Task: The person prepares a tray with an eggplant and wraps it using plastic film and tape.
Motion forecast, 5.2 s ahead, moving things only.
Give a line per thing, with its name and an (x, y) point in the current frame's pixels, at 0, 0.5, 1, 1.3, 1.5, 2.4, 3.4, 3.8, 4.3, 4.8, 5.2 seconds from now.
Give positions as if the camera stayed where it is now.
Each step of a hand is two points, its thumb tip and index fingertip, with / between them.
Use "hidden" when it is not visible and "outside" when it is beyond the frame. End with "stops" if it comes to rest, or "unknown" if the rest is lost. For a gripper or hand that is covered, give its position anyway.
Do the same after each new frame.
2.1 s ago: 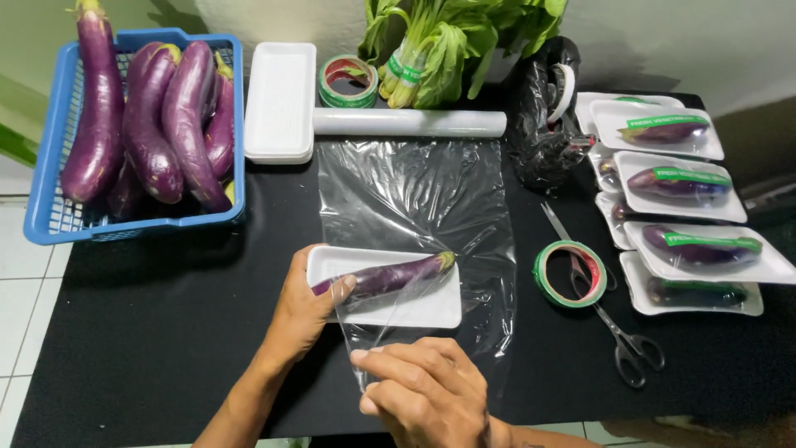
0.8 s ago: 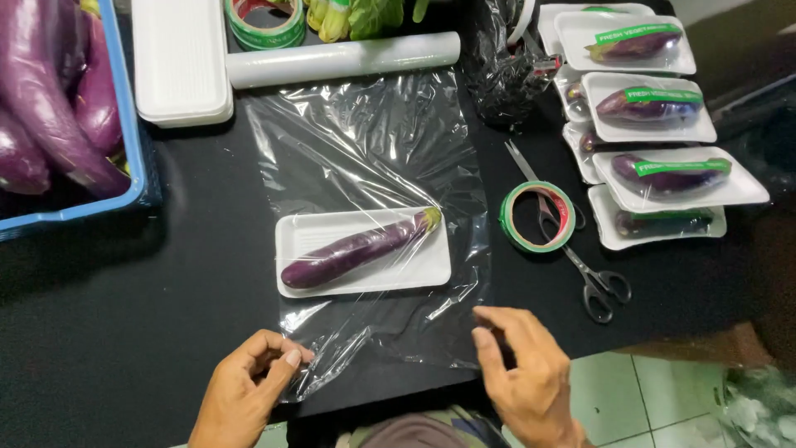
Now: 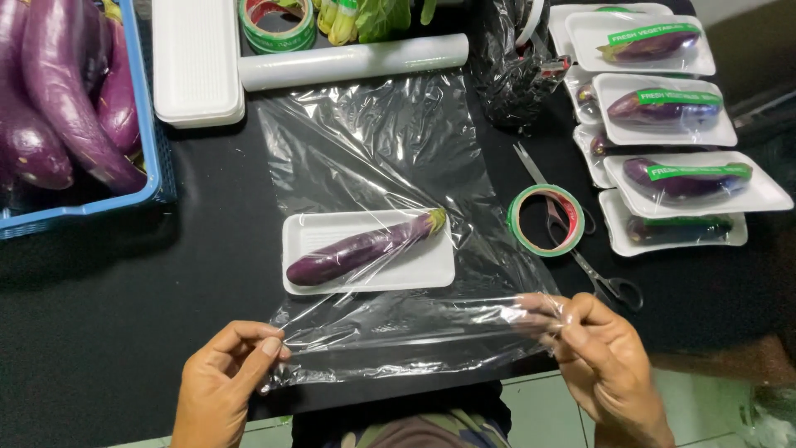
clear plastic film sheet: (386, 230) (394, 227) (399, 219) (393, 217) (389, 215) (388, 246) (384, 243) (386, 240) (388, 231) stops
left hand: (275, 340)/(284, 337) (256, 299)/(258, 304) (279, 293)/(281, 297) (282, 289)/(282, 294) (286, 278)/(287, 282) (283, 377)/(289, 373) (294, 393)/(283, 362) (293, 392)/(279, 363) (273, 390)/(258, 358) (247, 135)/(249, 110) (274, 90)/(283, 70)
right hand: (568, 325)/(563, 332) (612, 293)/(609, 301) (597, 293)/(598, 304) (581, 280)/(576, 289) (565, 280)/(560, 287) (548, 359)/(541, 375) (532, 355)/(534, 368) (531, 352)/(534, 363) (553, 350)/(557, 361) (498, 140)/(500, 126) (448, 80)/(432, 35)

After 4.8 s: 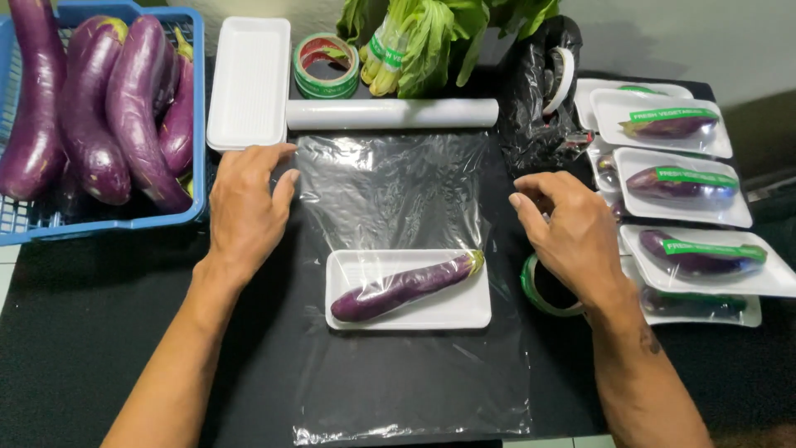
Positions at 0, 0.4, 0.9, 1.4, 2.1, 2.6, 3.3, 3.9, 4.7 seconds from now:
roll of plastic film: (392, 113) (396, 116) (390, 112) (384, 112) (397, 136) stops
clear plastic film sheet: (404, 274) (404, 274) (401, 251) (398, 256) (403, 270) (401, 268) (405, 285) stops
left hand: (290, 170)/(295, 149) (315, 129)/(325, 113) (313, 107)/(316, 114) (304, 115)/(318, 92) (313, 424)/(294, 426) (299, 413)/(303, 416) (296, 443)/(296, 444) outside/(296, 433) outside/(291, 431)
right hand: (515, 198)/(518, 185) (473, 136)/(462, 97) (466, 119)/(458, 101) (479, 117)/(462, 102) (529, 407)/(540, 419) (534, 391)/(531, 405) (553, 423)/(551, 438) (540, 425)/(542, 442) (543, 427)/(549, 445)

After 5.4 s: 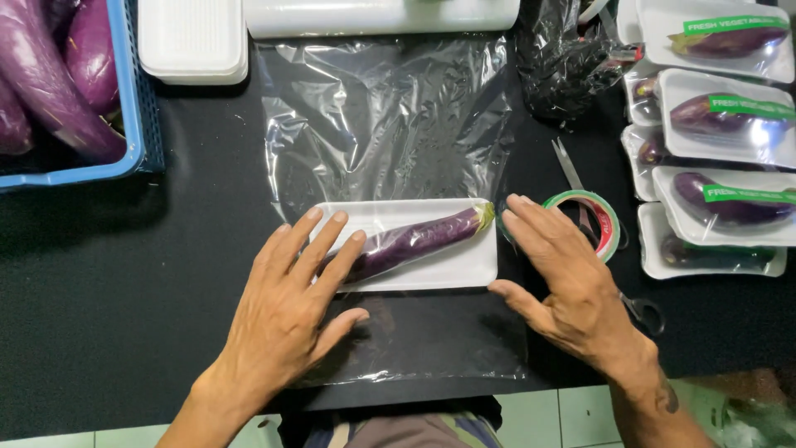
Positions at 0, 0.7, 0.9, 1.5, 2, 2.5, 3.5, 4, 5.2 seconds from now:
white foam tray with eggplant: (403, 245) (408, 259) (405, 259) (418, 186) (416, 289) (417, 302) stops
roll of plastic film: (382, 15) (382, 15) (382, 15) (382, 15) (382, 15) (382, 15) (382, 15) (382, 15) (396, 55)
clear plastic film sheet: (396, 199) (389, 183) (389, 172) (394, 124) (402, 190) (421, 198) stops
large black-handled scissors: (575, 183) (575, 183) (575, 183) (575, 183) (575, 183) (575, 183) (575, 183) (590, 222) (564, 253)
left hand: (364, 311)/(361, 237) (342, 312)/(361, 216) (283, 262)/(353, 216) (316, 169)/(345, 165) (339, 331)/(365, 282) (358, 268)/(365, 223) (411, 142)/(429, 92) (422, 147)/(446, 111) (400, 126)/(419, 83)
right hand: (494, 284)/(508, 215) (477, 300)/(463, 224) (520, 237)/(465, 219) (528, 165)/(489, 144) (494, 327)/(478, 257) (660, 315)/(658, 303) (619, 291)/(623, 276) (595, 260)/(599, 229) (580, 287)/(574, 246)

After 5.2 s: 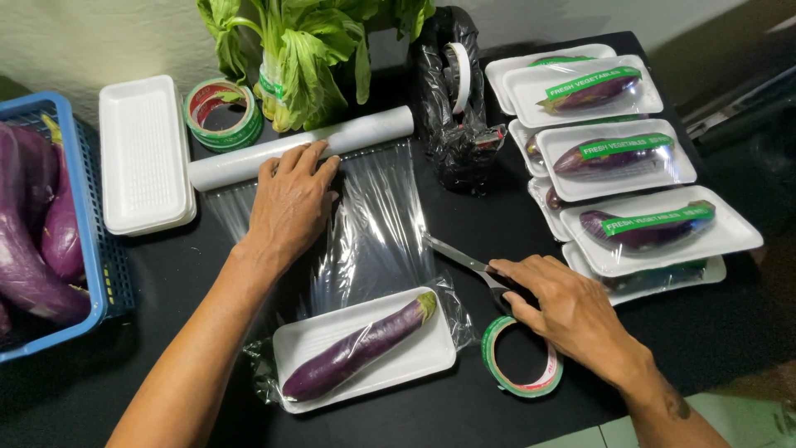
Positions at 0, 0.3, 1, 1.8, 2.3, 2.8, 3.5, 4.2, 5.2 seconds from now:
roll of plastic film: (301, 146) (300, 155) (300, 152) (303, 128) (304, 134) (287, 170) stops
clear plastic film sheet: (348, 249) (348, 249) (351, 243) (353, 230) (355, 227) (350, 250) (359, 266) (354, 272) (340, 292)
large black-handled scissors: (483, 270) (490, 272) (501, 270) hidden hidden hidden (500, 277) (512, 275) (447, 241)
left hand: (328, 195)/(333, 159) (378, 189)/(394, 153) (287, 170)/(306, 133) (288, 159)/(282, 120) (297, 160)/(292, 120) (371, 186)/(387, 170) (438, 225)/(435, 225) (435, 215)/(428, 226) (426, 230)/(435, 231)
right hand: (508, 298)/(495, 262) (513, 302)/(500, 265) (510, 289)/(500, 270) (440, 242)/(419, 234) (436, 247)/(442, 257) (443, 245)/(443, 254) (510, 266)/(510, 245) (535, 312)/(529, 280) (477, 265)/(460, 249)

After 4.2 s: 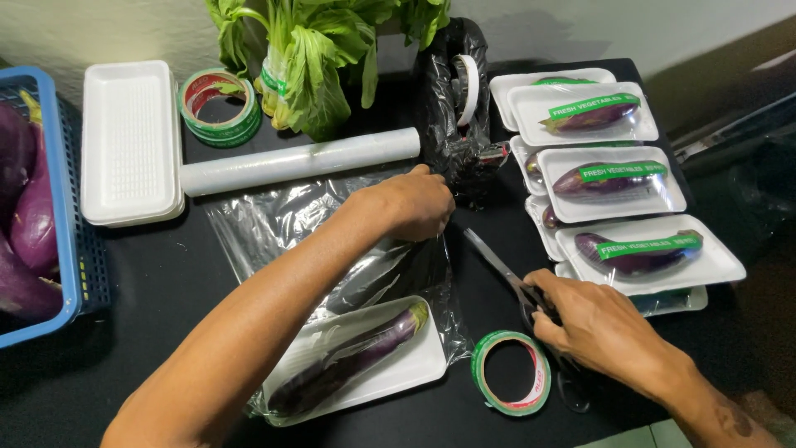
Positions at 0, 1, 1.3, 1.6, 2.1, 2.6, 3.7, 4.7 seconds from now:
roll of plastic film: (301, 161) (301, 161) (301, 161) (301, 161) (301, 161) (312, 156) (320, 155) (325, 155)
clear plastic film sheet: (361, 271) (349, 292) (354, 294) (354, 292) (322, 262) stops
large black-handled scissors: (517, 284) (459, 246) (462, 244) (450, 247) (438, 254) (426, 255) (395, 260) (373, 264)
left hand: (444, 220)/(435, 230) (436, 233)/(442, 235) (441, 236)/(444, 237) (444, 238)/(442, 241) (374, 165)/(381, 158) (318, 155)/(326, 151) (321, 165)/(319, 149) (316, 171)/(318, 143)
right hand: (537, 322)/(532, 290) (490, 272)/(469, 255) (486, 266)/(468, 258) (477, 272)/(455, 258) (466, 275)/(445, 263) (448, 283)/(426, 266) (421, 283)/(406, 269) (402, 285)/(383, 272)

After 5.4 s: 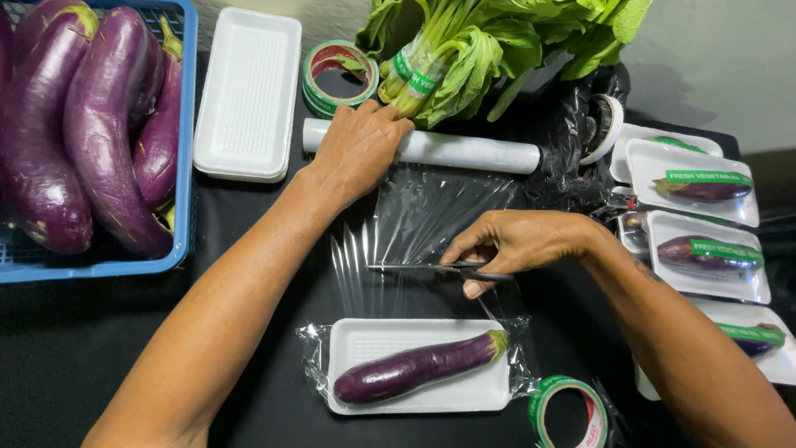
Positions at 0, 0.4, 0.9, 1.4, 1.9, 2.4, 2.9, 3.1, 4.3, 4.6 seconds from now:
large black-handled scissors: (440, 268) (430, 267) (420, 267) (413, 267) (394, 264) (382, 265) (381, 264) (368, 265) (341, 263) (317, 267)
left hand: (391, 155)/(398, 140) (394, 155)/(402, 138) (378, 155)/(383, 137) (381, 155)/(382, 138) (380, 156)/(384, 138) (380, 156)/(386, 136) (380, 155)/(385, 137) (379, 156)/(386, 136) stops
right hand: (464, 300)/(441, 282) (453, 295)/(437, 282) (443, 301)/(425, 287) (437, 301)/(420, 284) (415, 293)/(406, 280) (396, 296)/(397, 284) (393, 294)/(396, 286) (378, 294)/(383, 286) (339, 298)/(355, 282) (311, 299)/(330, 279)

